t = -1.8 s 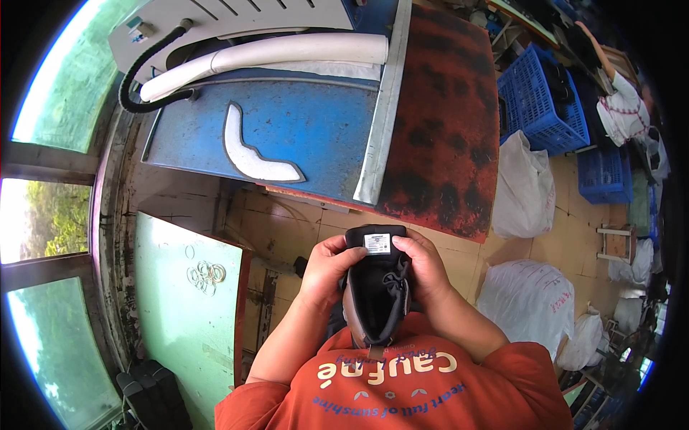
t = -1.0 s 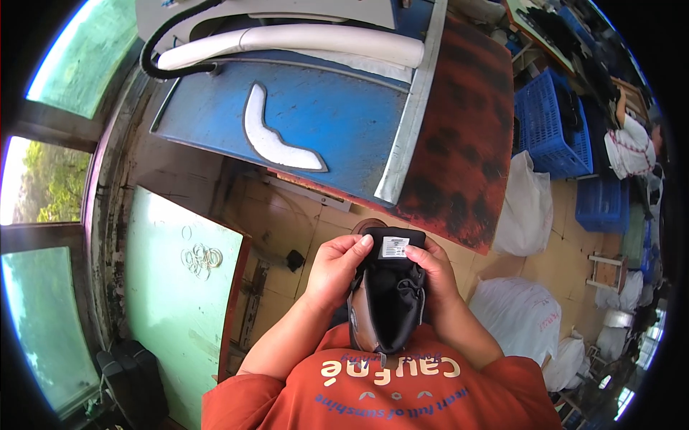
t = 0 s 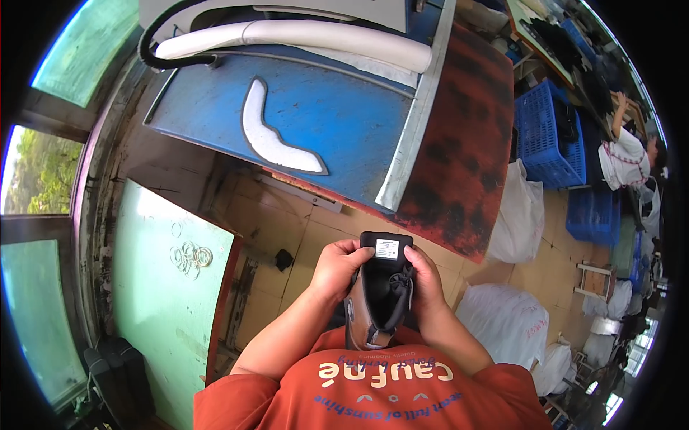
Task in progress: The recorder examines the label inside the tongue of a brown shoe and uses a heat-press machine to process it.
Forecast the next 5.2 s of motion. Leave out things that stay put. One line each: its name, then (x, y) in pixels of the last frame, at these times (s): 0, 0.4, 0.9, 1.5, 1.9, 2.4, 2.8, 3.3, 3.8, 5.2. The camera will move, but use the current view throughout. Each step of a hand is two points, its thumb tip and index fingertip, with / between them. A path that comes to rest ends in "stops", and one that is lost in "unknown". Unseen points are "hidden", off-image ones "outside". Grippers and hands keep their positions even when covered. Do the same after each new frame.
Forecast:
brown shoe: (378, 293) (391, 292) (401, 297) (389, 294) (392, 295) (399, 294) (395, 293) (385, 288) (382, 288) (374, 264)
red sliding heat-press tray: (458, 150) (458, 150) (458, 150) (458, 150) (456, 139) (443, 133) (428, 125) (427, 121) (431, 117) (431, 117)
left hand: (371, 250)/(374, 251) (384, 248)/(386, 251) (385, 258)/(387, 256) (373, 252)/(374, 252) (376, 256)/(377, 255) (378, 260)/(379, 258) (371, 261)/(370, 259) (361, 254)/(362, 252) (360, 247)/(361, 247) (397, 321)/(341, 251)
right hand: (408, 251)/(394, 245) (444, 277)/(428, 272) (477, 265)/(478, 254) (480, 254)/(460, 254) (474, 234)/(460, 225) (439, 215)/(428, 210) (405, 198)/(398, 199) (401, 197)/(393, 198) (421, 279)/(384, 257) (401, 258)/(384, 241)

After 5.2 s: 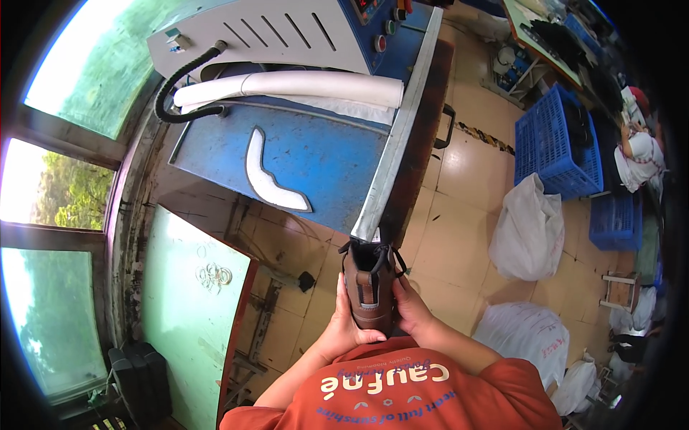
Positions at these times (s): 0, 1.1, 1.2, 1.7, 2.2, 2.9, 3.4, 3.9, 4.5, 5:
brown shoe: (369, 286) (350, 284) (358, 290) (370, 294) (360, 296) (357, 287) (349, 285) (347, 284) (340, 282) (332, 276)
left hand: (384, 339)/(339, 274) (354, 333)/(325, 285) (360, 341)/(330, 296) (382, 343)/(343, 307) (382, 344)/(338, 311) (374, 330)/(334, 292) (357, 326)/(324, 277) (354, 325)/(322, 277) (344, 325)/(318, 276) (334, 320)/(312, 269)
right hand: (394, 281)/(384, 265) (452, 148)/(447, 148) (449, 146)/(444, 147) (448, 140)/(443, 142) (394, 221)/(407, 204) (400, 224)/(406, 207) (461, 140)/(466, 141) (447, 135)/(444, 134) (444, 133)/(441, 133) (439, 130)/(435, 129)

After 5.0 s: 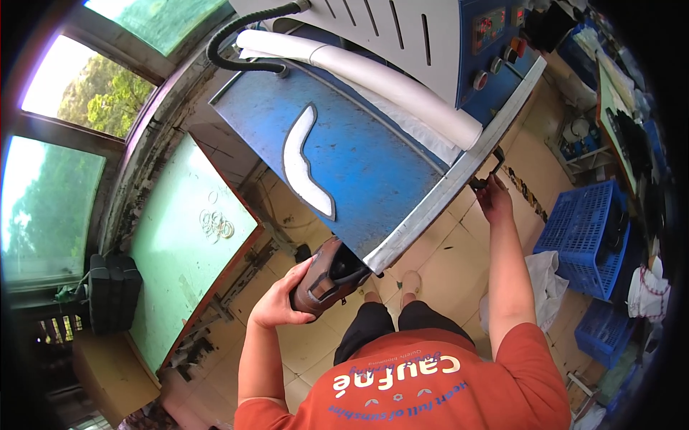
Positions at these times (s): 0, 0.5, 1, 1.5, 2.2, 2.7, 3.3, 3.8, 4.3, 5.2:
brown shoe: (328, 277) (323, 270) (322, 267) (321, 264) (325, 260) stops
left hand: (313, 320)/(313, 262) (302, 312)/(311, 254) (301, 310)/(310, 253) (299, 305)/(308, 249) (303, 301)/(312, 247) (308, 299)/(314, 243) stops
right hand: (490, 176)/(487, 173) (491, 174)/(487, 173) (489, 172)/(485, 169) (488, 169)/(483, 165) (495, 169)/(486, 164) (499, 167)/(490, 163) (499, 164)/(488, 160) (498, 162)/(488, 159) (498, 162)/(487, 159) (494, 161)/(482, 156)

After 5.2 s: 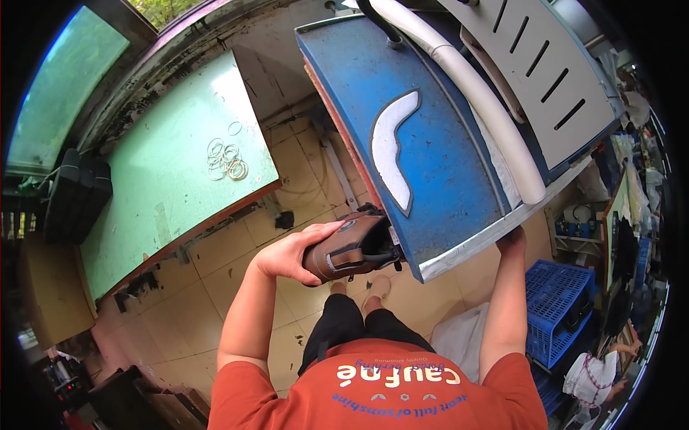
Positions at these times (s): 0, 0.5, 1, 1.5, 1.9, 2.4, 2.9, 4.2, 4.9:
brown shoe: (350, 247) (355, 282) (381, 317) (394, 339) (385, 350) (387, 355) (387, 353) (383, 346) (380, 344)
left hand: (319, 288)/(341, 226) (335, 333)/(332, 273) (374, 367)/(352, 319) (375, 324)/(377, 309) (377, 312)/(384, 310) (384, 335)/(385, 321) (386, 330)/(391, 318) (380, 320)/(388, 314) (380, 319)/(387, 312)
right hand: (515, 214)/(505, 204) (513, 218)/(507, 209) (428, 287)/(412, 285) (423, 310)/(410, 313) (416, 321)/(402, 322) (419, 326)/(408, 331) (415, 323)/(406, 328) (405, 322)/(402, 318) (406, 315)/(402, 316)

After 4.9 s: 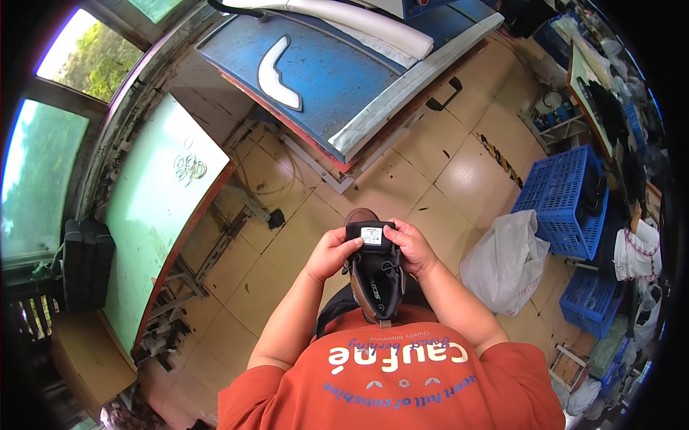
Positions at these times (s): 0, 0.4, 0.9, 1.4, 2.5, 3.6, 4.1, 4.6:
left hand: (361, 241)/(367, 235) (359, 241)/(367, 234) (354, 251)/(354, 241) (352, 254)/(356, 249) (342, 260)/(350, 254) (356, 245)/(357, 237) (351, 232)/(355, 232) (352, 238)/(350, 228)
right hand: (385, 227)/(382, 230) (382, 239)/(383, 232) (387, 225)/(377, 228) (379, 226)/(369, 231) (374, 242)/(373, 236) (373, 241)/(371, 235) (374, 243)/(368, 231) (373, 237)/(365, 225)

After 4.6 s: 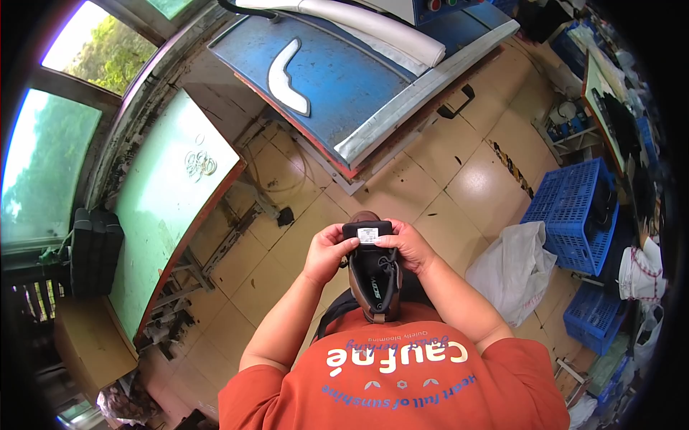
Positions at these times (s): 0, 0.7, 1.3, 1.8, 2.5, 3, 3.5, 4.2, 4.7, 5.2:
brown shoe: (372, 269) (365, 244) (341, 230) (332, 226) (328, 219) (325, 218) (320, 216) (329, 223) stops
red sliding heat-press tray: (423, 112) (423, 112) (423, 112) hidden hidden hidden hidden (437, 117) stops
left hand: (356, 242)/(355, 233) (340, 197)/(345, 198) (328, 182)/(332, 182) (328, 175)/(327, 179) (306, 219)/(313, 188) (323, 254)/(301, 213) (316, 254)/(295, 216) (327, 263)/(298, 232) (331, 262)/(303, 233) (329, 257)/(300, 227)
right hand: (377, 242)/(371, 230) (369, 181)/(355, 188) (370, 178)/(365, 183) (372, 178)/(372, 183) (373, 181)/(372, 185) (375, 178)/(375, 182) (466, 128)/(479, 134) (366, 164)/(372, 165) (371, 166)/(376, 164) (395, 158)/(385, 162)

